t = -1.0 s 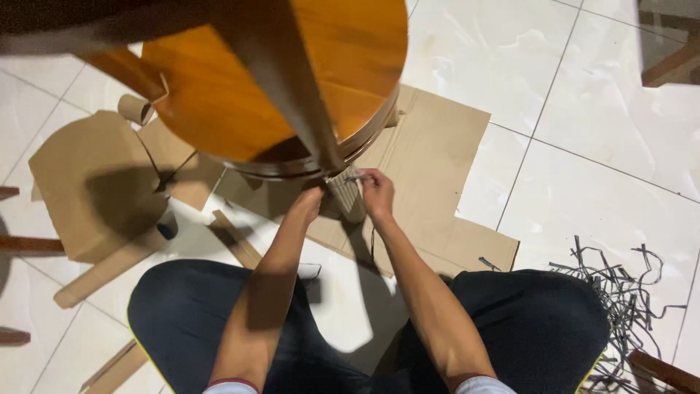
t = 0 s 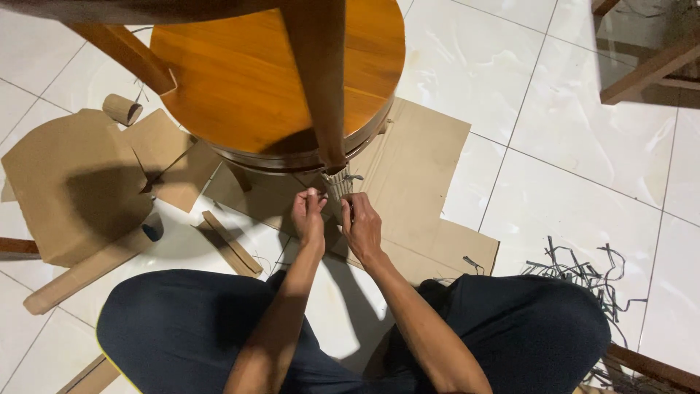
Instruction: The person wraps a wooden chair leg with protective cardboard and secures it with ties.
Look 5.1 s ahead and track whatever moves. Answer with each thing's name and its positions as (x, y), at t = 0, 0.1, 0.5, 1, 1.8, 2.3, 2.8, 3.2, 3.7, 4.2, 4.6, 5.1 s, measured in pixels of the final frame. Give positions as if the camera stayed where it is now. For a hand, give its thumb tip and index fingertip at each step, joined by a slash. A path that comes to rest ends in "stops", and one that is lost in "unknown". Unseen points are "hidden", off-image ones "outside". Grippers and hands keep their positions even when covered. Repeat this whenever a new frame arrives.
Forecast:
thin dark string tie: (331, 197) (335, 198) (335, 203) (334, 204) (338, 214) (335, 209) (341, 210) (339, 207) (343, 196) (342, 196) (351, 192) (353, 190)
left hand: (311, 191)/(314, 194) (317, 195)/(321, 197) (326, 206)/(330, 210) (333, 212)/(336, 217) (341, 215)/(340, 218) (327, 213)/(333, 206) (337, 201)/(335, 215) (334, 199)/(338, 207) (308, 197)/(311, 200) (309, 203)/(315, 213) (338, 198)/(338, 204) (341, 199)/(339, 202)
right hand: (346, 199)/(345, 204) (345, 201)/(344, 204) (345, 204)/(343, 204) (343, 202)/(340, 199) (337, 212)/(326, 208) (340, 214)/(332, 210) (345, 216)/(338, 213) (342, 209)/(336, 209) (372, 186)/(361, 192) (367, 167)/(359, 176) (373, 171)/(364, 178) (376, 176)/(367, 182)

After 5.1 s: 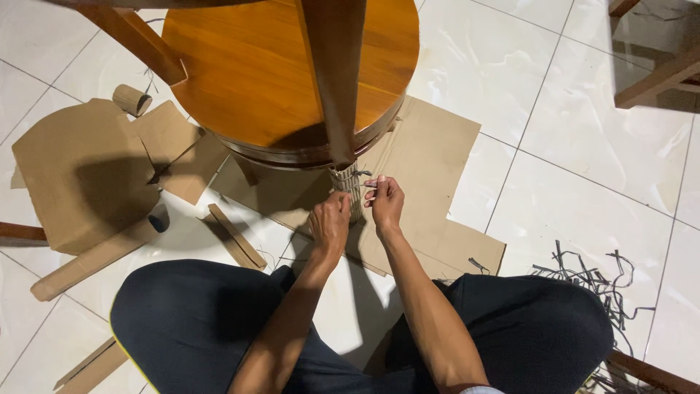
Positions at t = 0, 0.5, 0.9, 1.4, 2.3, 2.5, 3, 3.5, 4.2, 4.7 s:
right hand: (384, 177)/(374, 182) (359, 187)/(360, 191) (360, 190)/(357, 192) (353, 200)/(349, 204) (357, 191)/(355, 191) (355, 191)/(354, 193) (352, 187)/(353, 185) (353, 190)/(349, 190) (355, 188)/(348, 196) (353, 191)/(349, 195)

